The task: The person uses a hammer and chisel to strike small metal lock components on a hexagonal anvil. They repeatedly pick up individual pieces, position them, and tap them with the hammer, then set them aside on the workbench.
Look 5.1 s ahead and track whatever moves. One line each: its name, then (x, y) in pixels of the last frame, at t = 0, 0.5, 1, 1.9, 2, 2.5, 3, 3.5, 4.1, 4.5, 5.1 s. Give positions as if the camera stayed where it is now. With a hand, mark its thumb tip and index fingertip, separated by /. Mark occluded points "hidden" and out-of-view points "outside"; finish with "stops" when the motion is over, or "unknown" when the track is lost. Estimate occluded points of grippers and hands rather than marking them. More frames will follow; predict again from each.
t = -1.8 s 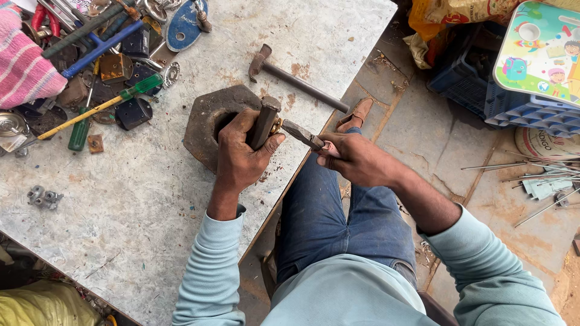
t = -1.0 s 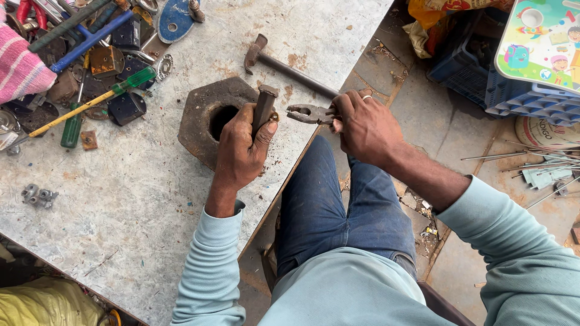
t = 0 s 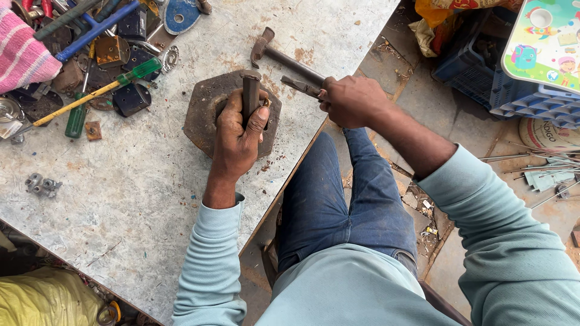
steel chisel: (250, 95) (238, 93) (236, 93) (198, 98) (198, 98) (204, 103) (204, 101) (213, 95) stops
pink-handled pliers: (320, 94) (303, 87) (288, 88) (260, 76) stops
small brass lock piece: (266, 103) (258, 100) (258, 106) (255, 127) (252, 129) (251, 124) (252, 123) stops
left hand: (265, 107)/(266, 98) (253, 100)/(257, 98) (250, 99)/(253, 98) (205, 97)/(219, 95) (203, 97)/(218, 94) (200, 102)/(215, 90) (199, 101)/(207, 82) (218, 106)/(216, 80) (224, 103)/(222, 83) stops
right hand: (322, 105)/(332, 97) (300, 98)/(316, 72) (275, 86)/(273, 72) (268, 139)/(268, 134) (270, 133)/(267, 125) (268, 119)/(256, 117) (272, 117)/(258, 116) (263, 119)/(255, 106) stops

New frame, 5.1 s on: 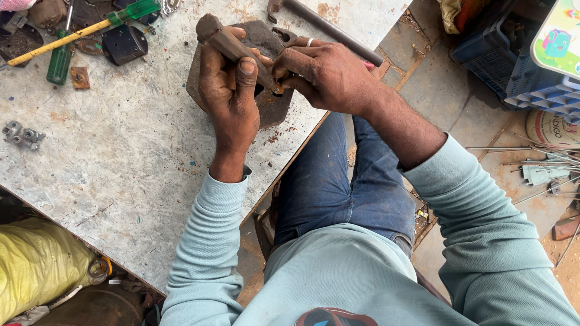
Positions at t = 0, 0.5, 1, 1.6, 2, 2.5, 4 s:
steel chisel: (237, 53) (239, 53) (244, 73) (253, 74) (257, 72) (260, 72) (275, 76)
claw hammer: (322, 24) (322, 24) (322, 24) (328, 22) (333, 10) (404, 32) outside
left hand: (250, 68)/(243, 38) (261, 68)/(245, 40) (278, 81)/(254, 63) (289, 86)/(266, 66) (291, 85)/(269, 67) (284, 94)/(268, 78) (291, 94)/(278, 60)
right hand: (284, 87)/(280, 72) (285, 83)/(279, 66) (295, 70)/(296, 60) (317, 75)/(336, 47) (341, 23)/(349, 14) (406, 56)/(424, 49) (431, 87)/(448, 92)

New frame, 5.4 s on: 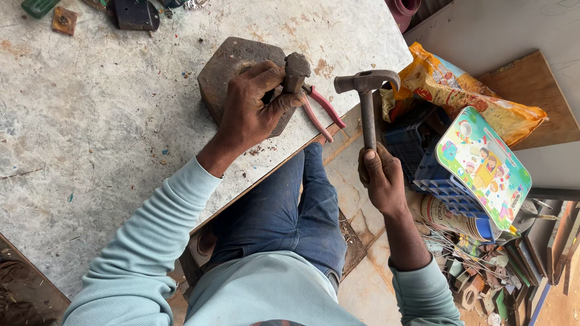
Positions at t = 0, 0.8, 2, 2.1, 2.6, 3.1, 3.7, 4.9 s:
steel chisel: (293, 80) (307, 94) (301, 88) (300, 88) (299, 85) (266, 53) (268, 43) (271, 62)
claw hammer: (368, 120) (534, 159) (418, 108) (435, 103) (422, 95) (338, 63) (328, 73) (328, 73)
small brass lock piece: (288, 105) (288, 105) (288, 105) (288, 105) (288, 105) (288, 105) (289, 99) (300, 92)
left hand: (307, 103)/(299, 85) (316, 114)/(315, 82) (310, 108)/(308, 85) (310, 109)/(307, 85) (307, 105)/(302, 77) (273, 70)/(276, 61) (268, 59)/(275, 62) (298, 88)/(274, 81)
right hand: (370, 151)/(362, 164) (492, 170)/(448, 162) (412, 155)/(393, 157) (426, 161)/(403, 156) (411, 146)/(397, 152) (344, 88)/(357, 90) (298, 110)/(294, 94) (308, 99)/(308, 98)

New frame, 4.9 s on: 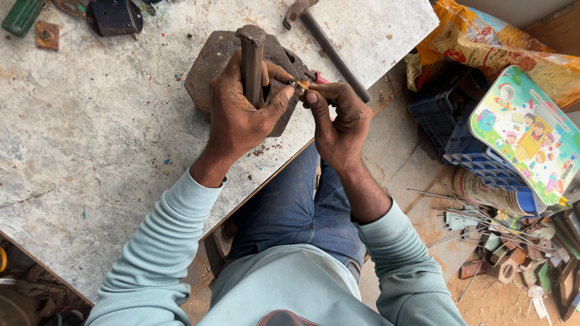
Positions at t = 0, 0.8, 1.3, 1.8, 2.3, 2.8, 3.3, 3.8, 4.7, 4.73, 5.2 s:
steel chisel: (252, 69) (158, 164) (148, 161) stops
pink-handled pliers: (316, 80) (316, 80) (316, 80) (325, 96) (353, 114) (332, 214) (332, 216) (330, 223) (343, 204) (345, 202) (350, 164)
small brass lock piece: (301, 87) (327, 179) (285, 207) (289, 189) (291, 188) (291, 192) (295, 197) (298, 199) (299, 204) (299, 203) (292, 197)
left hand: (293, 88)/(266, 83) (173, 160)/(146, 144) (288, 209)/(288, 199) (282, 195)/(291, 176) (293, 200)/(299, 178) (297, 205)/(299, 183) (299, 208)/(302, 189) (299, 207)/(305, 189) (296, 212)/(306, 193) (298, 210)/(307, 193) (288, 192)/(304, 195)
right hand: (309, 95)/(311, 92) (331, 182)/(327, 183) (289, 216)/(283, 216) (318, 125)/(329, 97) (358, 127)/(352, 123) (324, 231)/(315, 222) (326, 232)/(317, 204) (322, 240)/(318, 232) (346, 204)/(344, 186) (348, 204)/(346, 185) (343, 175)/(346, 168)

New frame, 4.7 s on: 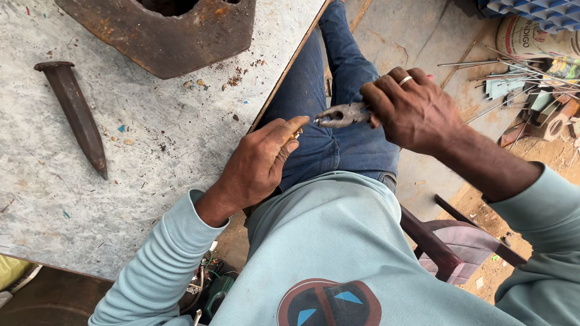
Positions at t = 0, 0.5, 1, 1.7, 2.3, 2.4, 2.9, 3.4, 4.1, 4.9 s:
pink-handled pliers: (367, 112) (365, 56) hidden hidden outside outside stops
small brass lock piece: (297, 133) (287, 127) (285, 122) (287, 129) (250, 154) (210, 164) outside outside stops
left hand: (298, 142)/(308, 116) (279, 123)/(306, 118) (279, 125)/(305, 113) (285, 134)/(302, 120) (268, 171)/(262, 138) (225, 176)/(223, 145) outside outside outside outside
right hand: (372, 113)/(366, 88) (357, 77)/(361, 64) outside outside outside outside outside outside outside outside

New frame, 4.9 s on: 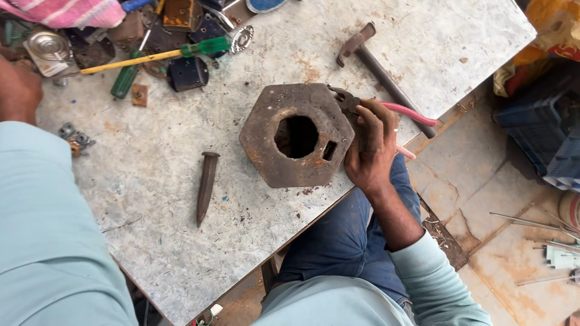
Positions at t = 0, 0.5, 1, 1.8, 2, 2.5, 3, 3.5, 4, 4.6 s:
tarnished metal lock piece: hidden hidden (129, 119) (297, 189) (304, 191) (317, 180) (349, 163) stops
left hand: (48, 72)/(33, 61) (32, 60)/(26, 57) (121, 123)/(114, 119) (303, 198)/(296, 179) (310, 196)/(303, 181) (324, 188)/(314, 172) (355, 168)/(344, 158) (340, 161)/(348, 152) (353, 179)/(355, 153) (342, 172)/(360, 149)
right hand: (363, 132)/(360, 108) (362, 135)/(364, 113) (365, 139)/(370, 116) (368, 137)/(386, 120) (367, 137)/(385, 120) (364, 134)/(383, 117) (367, 137)/(388, 118) (366, 136)/(387, 117) (365, 138)/(385, 118) (363, 137)/(383, 119)

